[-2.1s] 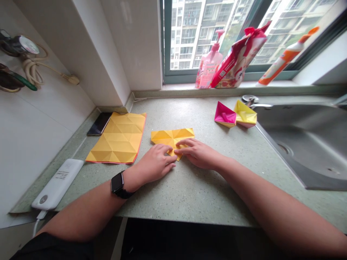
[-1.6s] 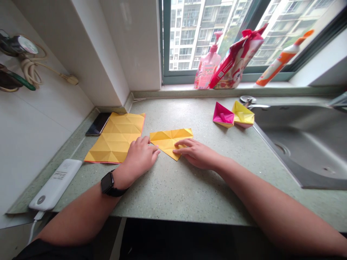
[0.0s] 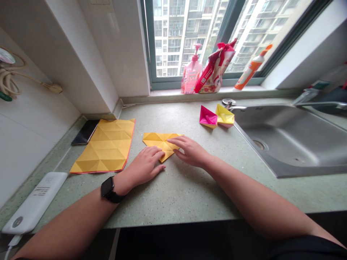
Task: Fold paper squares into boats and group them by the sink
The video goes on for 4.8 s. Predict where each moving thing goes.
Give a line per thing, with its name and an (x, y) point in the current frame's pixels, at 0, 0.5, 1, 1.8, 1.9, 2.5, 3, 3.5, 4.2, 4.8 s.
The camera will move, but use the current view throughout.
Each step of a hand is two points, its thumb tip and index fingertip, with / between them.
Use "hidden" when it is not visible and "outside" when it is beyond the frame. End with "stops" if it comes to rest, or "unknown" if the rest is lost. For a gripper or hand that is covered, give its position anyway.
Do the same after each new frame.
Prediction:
yellow folded origami paper: (164, 144) (170, 146) (171, 147) (168, 157) (168, 158) (167, 152) (167, 153) (167, 153) (165, 152) (167, 150)
left hand: (164, 166)/(166, 157) (153, 157)/(161, 155) (160, 160)/(166, 155) (171, 168)/(171, 151) (168, 166)/(170, 152) (155, 160)/(163, 158) (154, 159)/(158, 161) (150, 154)/(150, 158) (147, 150)/(152, 144) (164, 164)/(167, 158)
right hand: (174, 150)/(165, 143) (180, 143)/(173, 138) (176, 147)/(173, 150) (175, 155)/(170, 156) (173, 157)/(170, 158) (175, 157)/(171, 159) (176, 158)/(172, 160) (177, 153)/(178, 156) (179, 146)/(172, 145) (177, 152)/(169, 155)

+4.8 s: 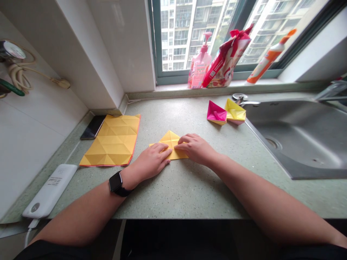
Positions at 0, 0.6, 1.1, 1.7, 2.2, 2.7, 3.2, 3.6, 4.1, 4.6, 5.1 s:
yellow folded origami paper: (172, 147) (173, 147) (173, 147) (170, 147) (169, 147) (171, 147) (173, 147) (172, 143) (169, 140) (175, 140) (165, 142)
left hand: (169, 160)/(172, 154) (169, 162)/(172, 155) (170, 162)/(173, 154) (162, 157)/(163, 156) (150, 151)/(145, 154) (163, 164)/(166, 156) (154, 158)/(152, 162) (155, 151)/(155, 155) (152, 145)/(151, 140) (160, 151)/(164, 140) (164, 164)/(165, 155)
right hand: (182, 149)/(174, 151) (190, 149)/(188, 152) (188, 146)/(175, 144) (183, 152)/(171, 152) (179, 154)/(171, 154) (180, 155)/(175, 154) (194, 149)/(198, 153) (178, 153)/(175, 143) (183, 142)/(179, 144) (180, 144)/(180, 129) (181, 146)/(171, 136)

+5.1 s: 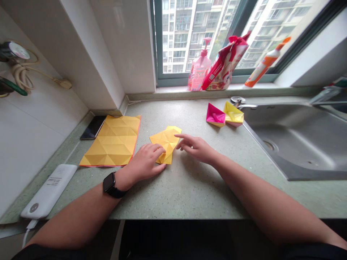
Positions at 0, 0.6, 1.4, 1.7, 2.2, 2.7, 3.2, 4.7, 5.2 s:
yellow folded origami paper: (165, 143) (170, 143) stops
left hand: (164, 165)/(165, 156) (157, 159)/(161, 159) (157, 156)/(161, 158) (160, 152)/(158, 159) (153, 148)/(157, 142) (152, 148)/(158, 142) (160, 155)/(170, 156) (164, 158)/(172, 156) (165, 159)/(173, 155)
right hand: (181, 147)/(171, 137) (182, 144)/(179, 146) (182, 150)/(176, 152) (186, 149)/(177, 148) (186, 145)/(178, 141) (186, 144)/(178, 142) (184, 146)/(178, 150) (201, 149)/(205, 156) (178, 151)/(174, 152)

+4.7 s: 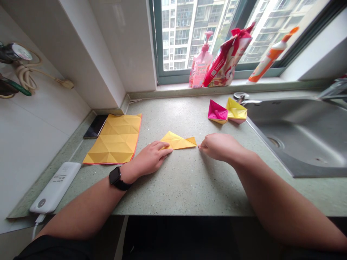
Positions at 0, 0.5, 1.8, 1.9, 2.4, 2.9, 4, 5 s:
yellow folded origami paper: (173, 142) (171, 141) (171, 142) (171, 142) (172, 142) (172, 140) (168, 138) (168, 148)
left hand: (165, 156)/(173, 153) (166, 156)/(174, 152) (167, 162)/(172, 153) (166, 162)/(171, 154) (163, 158)/(166, 156) (163, 157)/(167, 152) (161, 156)/(168, 148) (170, 155)/(173, 154)
right hand: (203, 147)/(207, 153) (180, 149)/(175, 149) (180, 155)/(174, 153) (180, 155)/(174, 153) (195, 148)/(198, 153) (183, 149)/(180, 151) (176, 160)/(171, 154) (179, 150)/(178, 153)

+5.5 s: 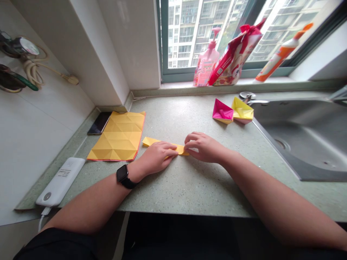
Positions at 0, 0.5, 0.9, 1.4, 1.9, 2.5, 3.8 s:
left hand: (175, 157)/(179, 158) (176, 158)/(183, 156) (177, 159)/(183, 156) (177, 159)/(181, 159) (176, 159)/(181, 159) (175, 159)/(180, 159) (174, 160)/(179, 150)
right hand: (186, 151)/(184, 154) (184, 146)/(186, 149) (183, 146)/(185, 148) (180, 150)/(180, 143) (183, 149)/(182, 137) (188, 145)/(185, 134) (182, 150)/(178, 150)

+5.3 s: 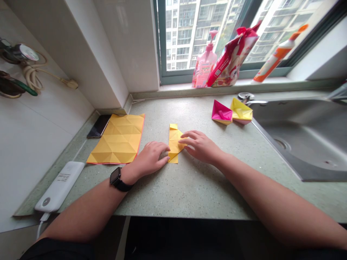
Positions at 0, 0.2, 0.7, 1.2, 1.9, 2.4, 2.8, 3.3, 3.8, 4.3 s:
left hand: (168, 158)/(170, 154) (168, 158)/(171, 152) (170, 158)/(173, 149) (171, 158)/(175, 160) (171, 164)/(173, 164) (171, 164)/(173, 163) (172, 168)/(176, 161) (171, 166)/(173, 162) stops
right hand: (185, 147)/(177, 146) (182, 153)/(175, 153) (181, 154)/(175, 153) (181, 157)/(176, 158) (179, 162)/(173, 160) (181, 155)/(179, 156) (180, 155)/(179, 156) (181, 155)/(179, 156) (180, 157)/(176, 156) (181, 150)/(179, 152)

